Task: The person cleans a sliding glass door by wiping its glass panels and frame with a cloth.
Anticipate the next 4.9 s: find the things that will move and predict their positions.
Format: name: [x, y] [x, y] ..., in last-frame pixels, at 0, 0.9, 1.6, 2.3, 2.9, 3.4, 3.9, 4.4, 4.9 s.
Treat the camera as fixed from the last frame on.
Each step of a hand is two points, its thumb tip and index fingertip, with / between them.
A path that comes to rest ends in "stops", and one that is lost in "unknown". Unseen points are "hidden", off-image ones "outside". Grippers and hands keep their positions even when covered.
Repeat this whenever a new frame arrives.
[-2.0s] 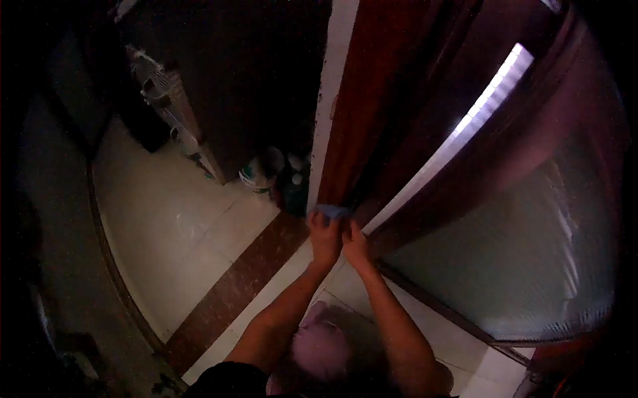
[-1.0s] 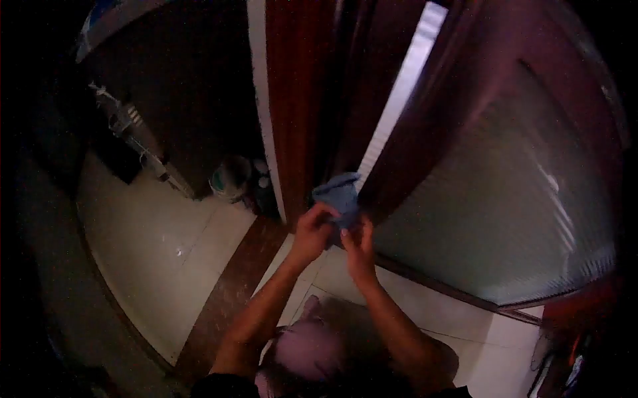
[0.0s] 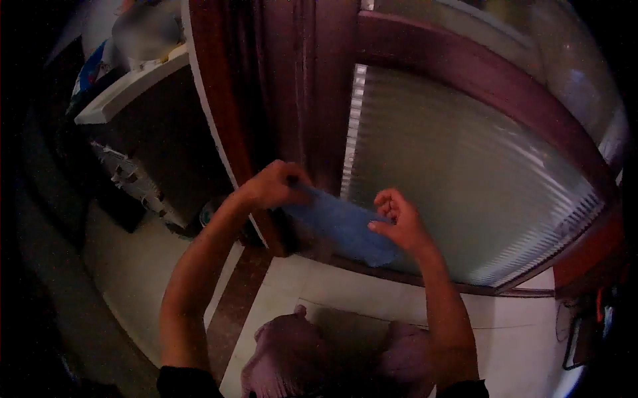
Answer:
blue cleaning cloth: [341, 225] [374, 60] [345, 154] [347, 239] [334, 247] [296, 169] [301, 215] [310, 241] [297, 213]
left hand: [304, 199]/[309, 187] [369, 75]/[371, 38] [341, 178]/[336, 162] [338, 252]/[321, 237] [329, 251]/[327, 245] [288, 189]/[287, 169] [300, 231]/[294, 215] [314, 246]/[309, 240] [296, 224]/[292, 215]
right hand: [374, 220]/[376, 207] [390, 75]/[409, 41] [347, 171]/[351, 153] [342, 252]/[334, 241] [342, 260]/[332, 251] [295, 213]/[296, 187] [296, 231]/[302, 216] [310, 243]/[315, 240] [303, 226]/[311, 218]

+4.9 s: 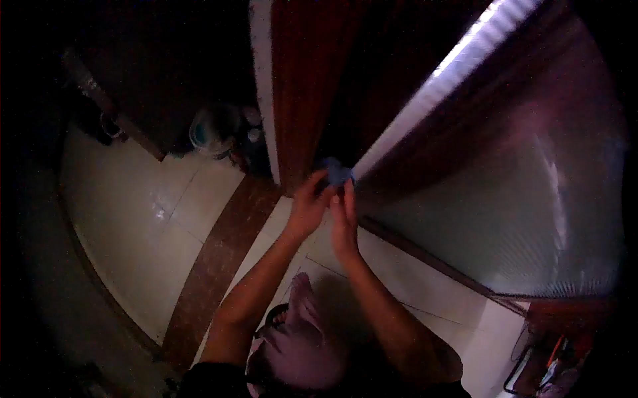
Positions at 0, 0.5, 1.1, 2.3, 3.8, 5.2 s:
blue cleaning cloth: [337, 173] [508, 222] [537, 192] [558, 212] [436, 245] [429, 259]
left hand: [336, 192]/[331, 175] [478, 237]/[495, 225] [518, 213]/[534, 190] [537, 222]/[561, 207] [416, 256]/[430, 245] [417, 274]/[440, 264]
right hand: [343, 195]/[350, 179] [480, 237]/[517, 228] [534, 216]/[556, 196] [561, 227]/[576, 226] [452, 252]/[461, 250] [438, 264]/[442, 265]

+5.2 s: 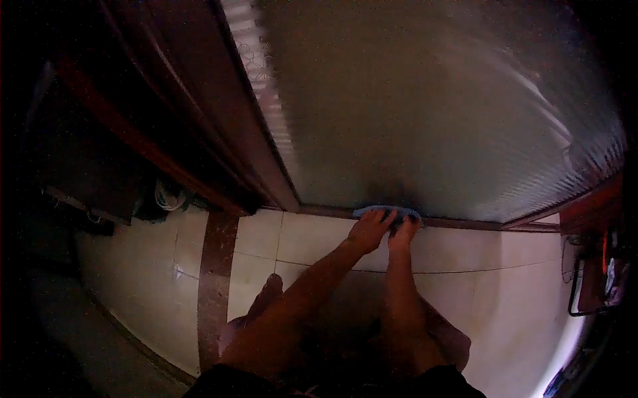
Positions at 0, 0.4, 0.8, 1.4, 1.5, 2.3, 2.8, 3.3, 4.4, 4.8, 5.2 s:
blue cleaning cloth: [388, 213] [352, 213] [316, 212] [367, 218] [375, 216] [503, 127] [516, 107] outside hidden outside hidden
left hand: [376, 233]/[395, 213] [346, 230]/[345, 217] [319, 220]/[313, 211] [374, 226]/[376, 224] [378, 227]/[381, 226] [454, 165]/[455, 131] [457, 163]/[483, 111] [289, 81]/[250, 7] [305, 121]/[225, 35] [313, 63]/[251, 0] unknown
right hand: [405, 214]/[415, 213] [360, 211]/[373, 206] [326, 218]/[330, 209] [387, 221]/[388, 214] [391, 222]/[394, 212] [487, 136]/[517, 112] [530, 82]/[574, 77] [281, 0]/outside unknown

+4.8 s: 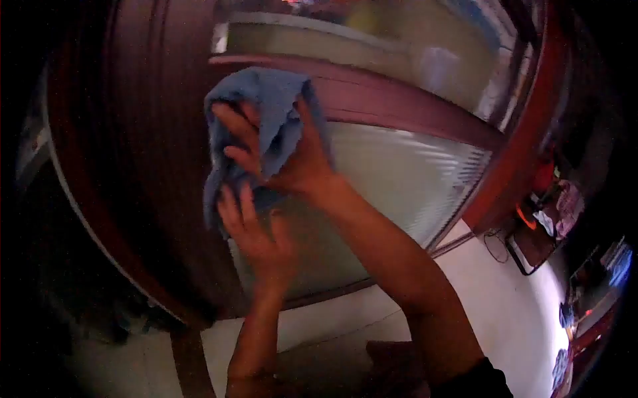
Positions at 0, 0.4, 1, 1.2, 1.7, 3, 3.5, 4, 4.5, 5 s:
blue cleaning cloth: [264, 134] [346, 108] [452, 125] [467, 131] [485, 142] [407, 192] [472, 172] [434, 202] [397, 217] [458, 184]
left hand: [272, 210]/[245, 183] [347, 143]/[345, 108] [445, 143]/[462, 125] [459, 147]/[477, 131] [478, 154]/[492, 144] [394, 213]/[408, 199] [460, 183]/[474, 174] [437, 207]/[429, 193] [388, 231]/[389, 218] [450, 198]/[457, 183]
right hand: [234, 153]/[224, 107] [344, 118]/[356, 80] [455, 127]/[466, 110] [468, 131]/[480, 118] [487, 144]/[498, 137] [410, 199]/[414, 182] [471, 174]/[484, 165] [433, 202]/[448, 196] [395, 226]/[410, 206] [456, 189]/[469, 176]

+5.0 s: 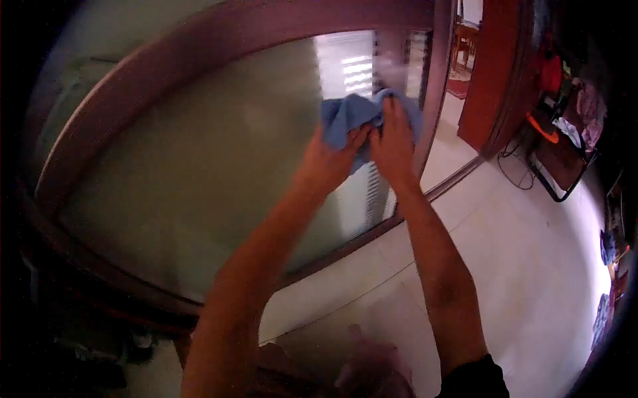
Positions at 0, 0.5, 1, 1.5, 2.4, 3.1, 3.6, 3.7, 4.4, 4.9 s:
blue cleaning cloth: [367, 121] [361, 178] [293, 228] [371, 192] [322, 260] [288, 280] [357, 238] [370, 232] [338, 251] [264, 284]
left hand: [357, 151]/[359, 122] [356, 185]/[349, 172] [282, 244]/[273, 228] [363, 205]/[365, 191] [309, 270]/[308, 259] [289, 288]/[284, 286] [354, 256]/[361, 243] [367, 247]/[376, 235] [333, 264]/[336, 256] [262, 296]/[265, 283]
right hand: [374, 129]/[388, 100] [367, 179]/[388, 164] [298, 237]/[303, 211] [375, 197]/[388, 178] [313, 262]/[330, 249] [296, 284]/[305, 267] [365, 244]/[374, 229] [378, 234]/[388, 222] [344, 244]/[356, 238] [272, 270]/[277, 269]

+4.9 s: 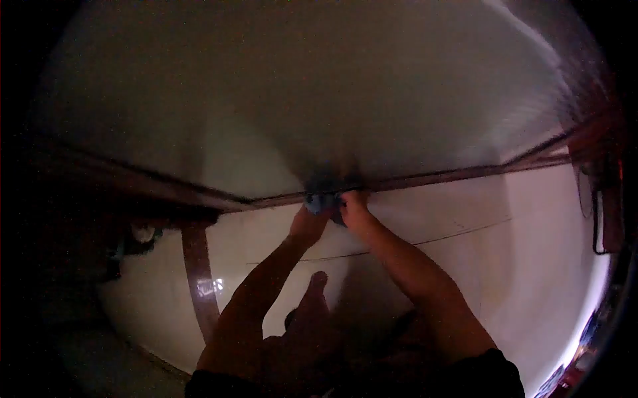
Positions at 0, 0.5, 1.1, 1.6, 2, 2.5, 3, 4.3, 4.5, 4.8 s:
blue cleaning cloth: [327, 201] [240, 218] [239, 212] [295, 259] [271, 255] [200, 232] hidden hidden hidden hidden
left hand: [320, 217]/[330, 201] [241, 229]/[240, 216] [231, 233]/[222, 218] [221, 243]/[257, 203] [207, 223]/[230, 179] [140, 256]/[137, 215] unknown
right hand: [344, 186]/[348, 183] [256, 214]/[256, 208] [251, 194]/[240, 185] [295, 197]/[284, 173] [307, 270]/[296, 222] [308, 182]/[306, 149] unknown

